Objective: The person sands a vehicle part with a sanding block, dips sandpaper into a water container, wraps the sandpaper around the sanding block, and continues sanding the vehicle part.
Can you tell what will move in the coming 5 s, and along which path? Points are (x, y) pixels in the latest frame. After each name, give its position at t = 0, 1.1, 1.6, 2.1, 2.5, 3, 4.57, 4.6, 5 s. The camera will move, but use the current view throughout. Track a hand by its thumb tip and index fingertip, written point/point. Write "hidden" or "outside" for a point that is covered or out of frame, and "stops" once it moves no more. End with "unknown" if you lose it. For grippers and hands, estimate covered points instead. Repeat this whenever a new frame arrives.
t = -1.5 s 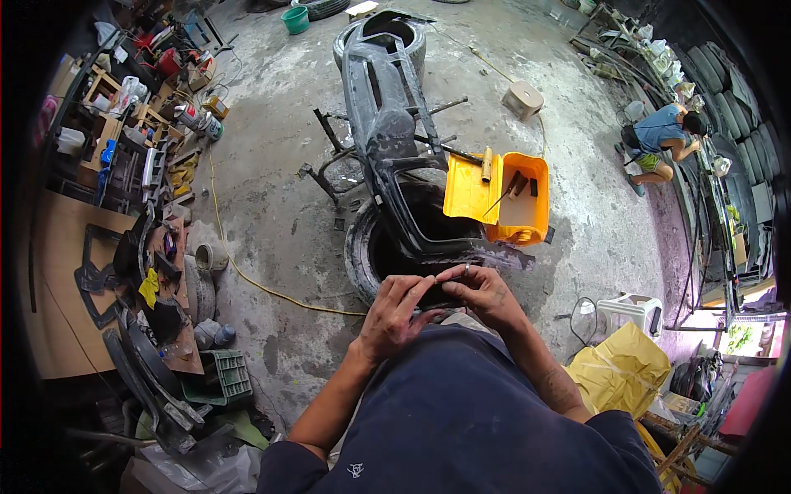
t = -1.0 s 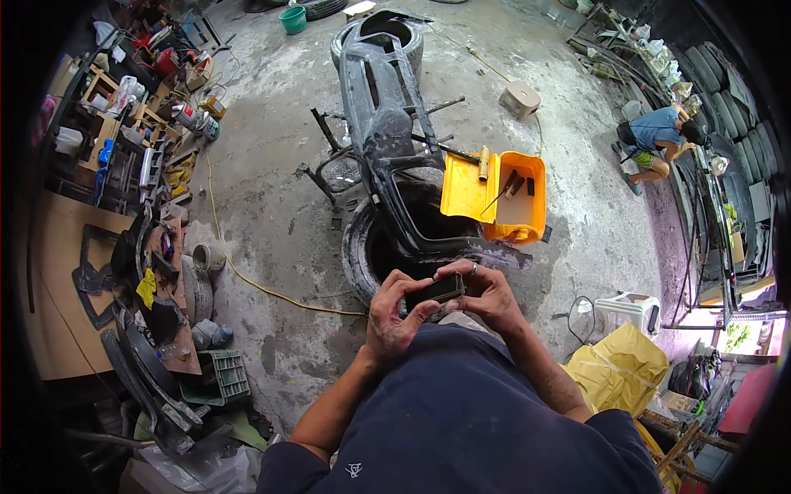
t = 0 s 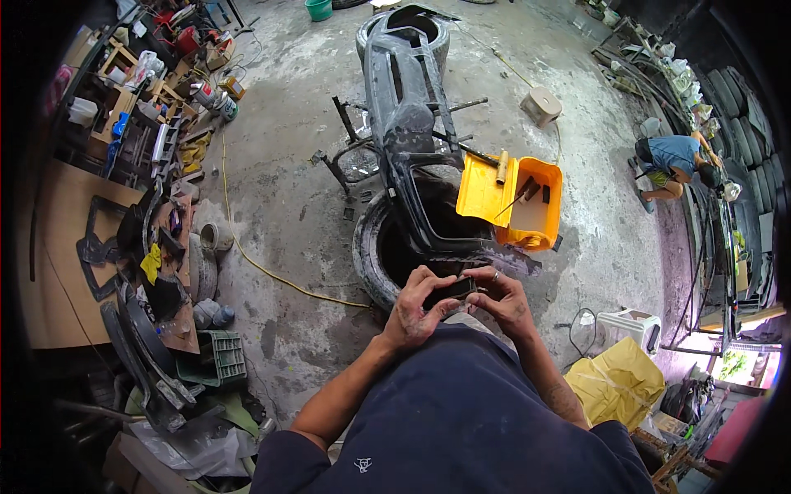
dark folded sandpaper: (450, 291) (485, 240) (485, 239) (470, 211) (421, 209) (413, 208) hidden hidden hidden
short black sanding block: (450, 293) (485, 241) (485, 239) (470, 211) (421, 209) (413, 208) hidden hidden hidden
left hand: (454, 300)/(454, 274) (487, 245)/(481, 237) (489, 239)/(484, 237) (470, 211)/(470, 213) (422, 208)/(421, 209) (418, 208)/(411, 208) (419, 201)/(416, 199) (421, 208)/(417, 206) (417, 201)/(415, 201)
right hand: (469, 299)/(464, 270) (532, 227)/(529, 228) (533, 231)/(537, 235) (573, 200)/(567, 202) (431, 157)/(429, 157) (412, 146)/(409, 130) stops

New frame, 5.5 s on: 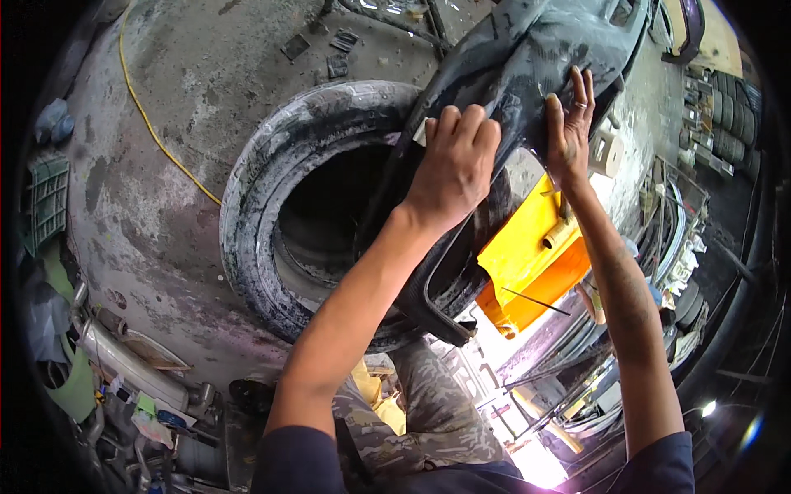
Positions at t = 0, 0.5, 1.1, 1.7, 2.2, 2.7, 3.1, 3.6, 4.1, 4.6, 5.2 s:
left hand: (481, 150)/(488, 138) (423, 128)/(411, 137) (455, 208)/(450, 209) (456, 202)/(450, 204) (487, 132)/(493, 124) (455, 192)/(455, 184) (464, 123)/(440, 131) (461, 134)/(447, 134) (463, 123)/(451, 122) (446, 176)/(435, 181) (459, 117)/(450, 113)
right hand: (555, 97)/(575, 66) (562, 101)/(582, 71) (562, 94)/(584, 63) (563, 96)/(584, 67) (552, 90)/(576, 61) (555, 95)/(578, 66) (546, 95)/(577, 67) (529, 86)/(561, 57) (516, 87)/(553, 56) (523, 91)/(559, 62) (519, 80)/(555, 50)

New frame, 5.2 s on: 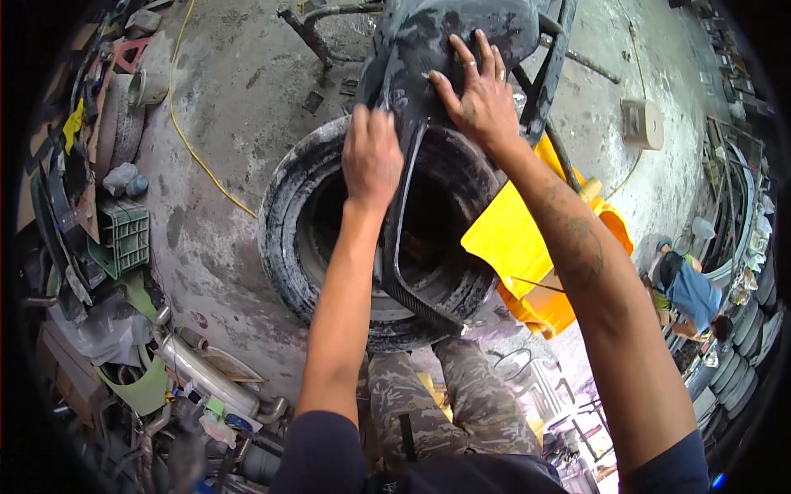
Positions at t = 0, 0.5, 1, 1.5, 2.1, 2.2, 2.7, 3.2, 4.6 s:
dark folded sandpaper: hidden hidden hidden hidden hidden hidden (356, 289) (470, 335) (569, 308)
short black sanding block: hidden hidden hidden hidden hidden hidden (325, 294) (509, 356) (611, 327)
long dark brown sanding block: hidden hidden hidden hidden hidden hidden hidden (590, 277) (543, 335)
left hand: (392, 122)/(384, 122) (393, 198)/(390, 199) (386, 260)/(380, 264) (398, 230)/(389, 233) (401, 119)/(395, 121) (352, 126)/(349, 136) (342, 263)/(347, 269) (478, 319)/(471, 319) (514, 322)/(506, 317)
right hand: (431, 72)/(454, 31) (448, 76)/(470, 36) (457, 71)/(478, 32) (462, 69)/(479, 29) (457, 66)/(475, 27) (463, 66)/(481, 28) (478, 64)/(490, 27) (483, 331)/(485, 308) (576, 310)/(578, 298)

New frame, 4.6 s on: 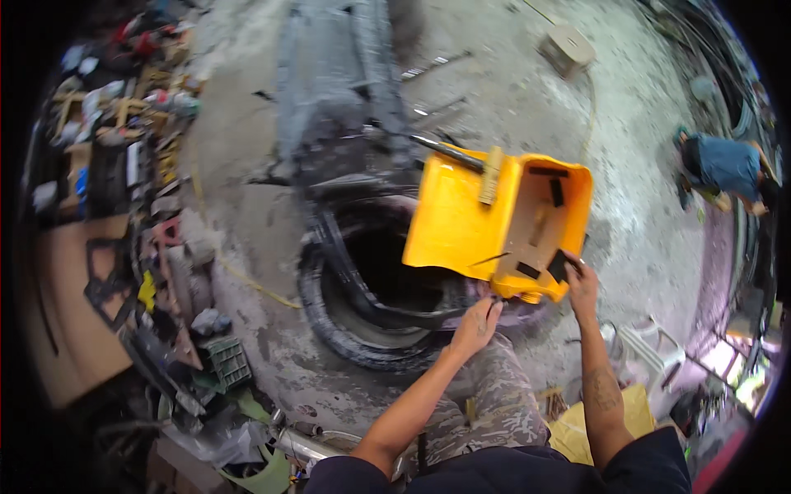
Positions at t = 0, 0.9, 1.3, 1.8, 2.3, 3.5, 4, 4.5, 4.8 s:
dark folded sandpaper: (560, 266) (320, 438) (306, 441) (275, 419) (259, 414) (285, 418) (287, 425) (265, 422) (264, 422)
long dark brown sanding block: (497, 300) (301, 463) (286, 463) (248, 435) (226, 425) hidden hidden hidden hidden
left hand: (497, 303)/(495, 302) (297, 435)/(309, 421) (294, 436)/(285, 411) (260, 408)/(265, 384) (245, 403)/(256, 382) (262, 416)/(275, 403) (265, 418)/(278, 405) (249, 414)/(263, 400) (249, 415)/(263, 401)
right hand: (568, 263)/(564, 251) (327, 441)/(319, 419) (308, 449)/(300, 425) (274, 423)/(274, 393) (257, 416)/(263, 391) (296, 416)/(307, 414) (292, 423)/(302, 419) (274, 427)/(283, 421) (274, 427)/(283, 421)

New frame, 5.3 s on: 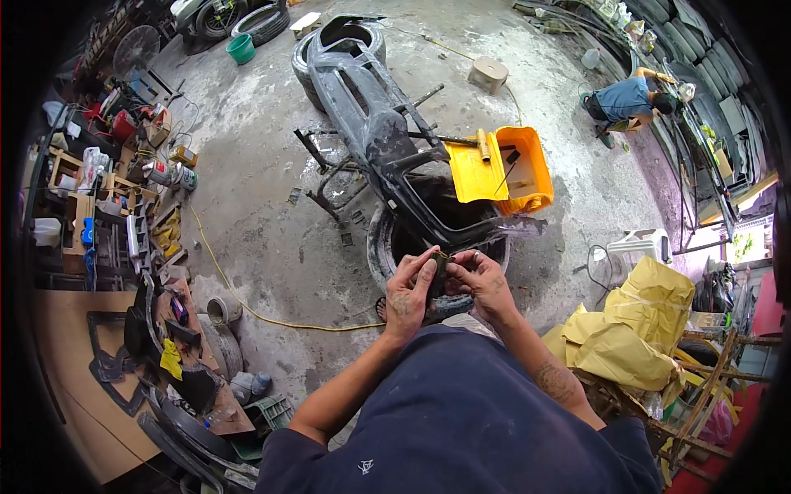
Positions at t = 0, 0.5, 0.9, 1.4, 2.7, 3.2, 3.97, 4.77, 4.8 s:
dark folded sandpaper: (439, 273) (439, 271) (440, 272) (464, 278) (483, 293) (485, 292) (472, 273) stops
long dark brown sanding block: hidden hidden hidden hidden (468, 299) (468, 299) (421, 232) (424, 271) (425, 271)
left hand: (432, 261)/(437, 245) (433, 255)/(440, 244) (436, 256)/(445, 248) (463, 283)/(461, 255) (476, 308)/(473, 279) (481, 312)/(475, 277) (416, 240)/(425, 227) (418, 248)/(437, 239) (417, 248)/(435, 239)
right hand: (451, 264)/(450, 258) (454, 262)/(448, 247) (456, 260)/(452, 247) (469, 290)/(470, 272) (517, 276)/(510, 267) (515, 288)/(507, 268) (498, 279)/(489, 248) (487, 269)/(476, 246) (487, 269)/(476, 247)

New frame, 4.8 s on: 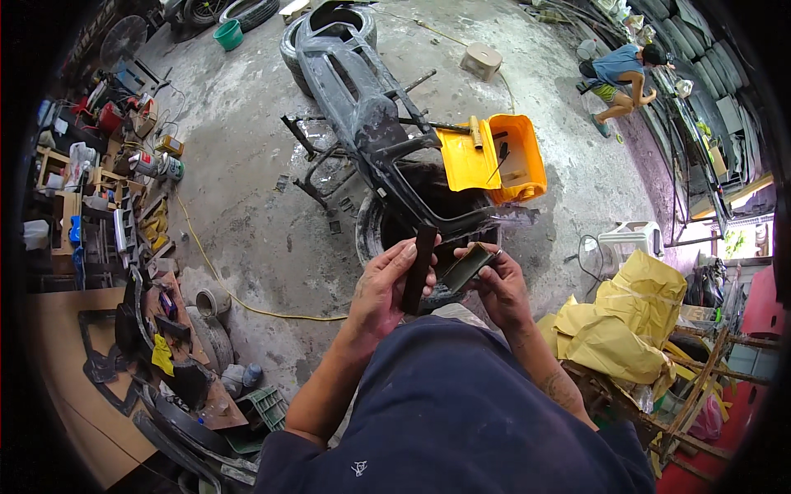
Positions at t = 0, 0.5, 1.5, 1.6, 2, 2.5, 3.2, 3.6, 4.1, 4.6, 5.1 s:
dark folded sandpaper: (466, 268) (468, 273) (472, 272) (472, 274) (467, 276) (467, 279) (458, 279) (458, 275) (454, 277) (485, 259) (519, 244)
long dark brown sanding block: (419, 267) (426, 280) (421, 276) (419, 273) (420, 274) (424, 273) (437, 272) (438, 270) (443, 274) (479, 261) (515, 250)
left hand: (412, 243)/(430, 233) (425, 258)/(439, 242) (419, 255)/(429, 245) (416, 254)/(425, 248) (417, 255)/(428, 253) (427, 258)/(439, 253) (447, 266)/(448, 250) (448, 263)/(449, 248) (446, 267)/(452, 250) (477, 271)/(484, 246) (532, 258)/(506, 225)
right hand: (484, 266)/(472, 241) (482, 270)/(473, 247) (488, 265)/(487, 251) (486, 264)/(485, 251) (476, 266)/(476, 252) (477, 268)/(475, 256) (465, 272)/(466, 247) (463, 268)/(461, 245) (460, 267)/(460, 244) (490, 272)/(483, 261) (531, 237)/(520, 228)

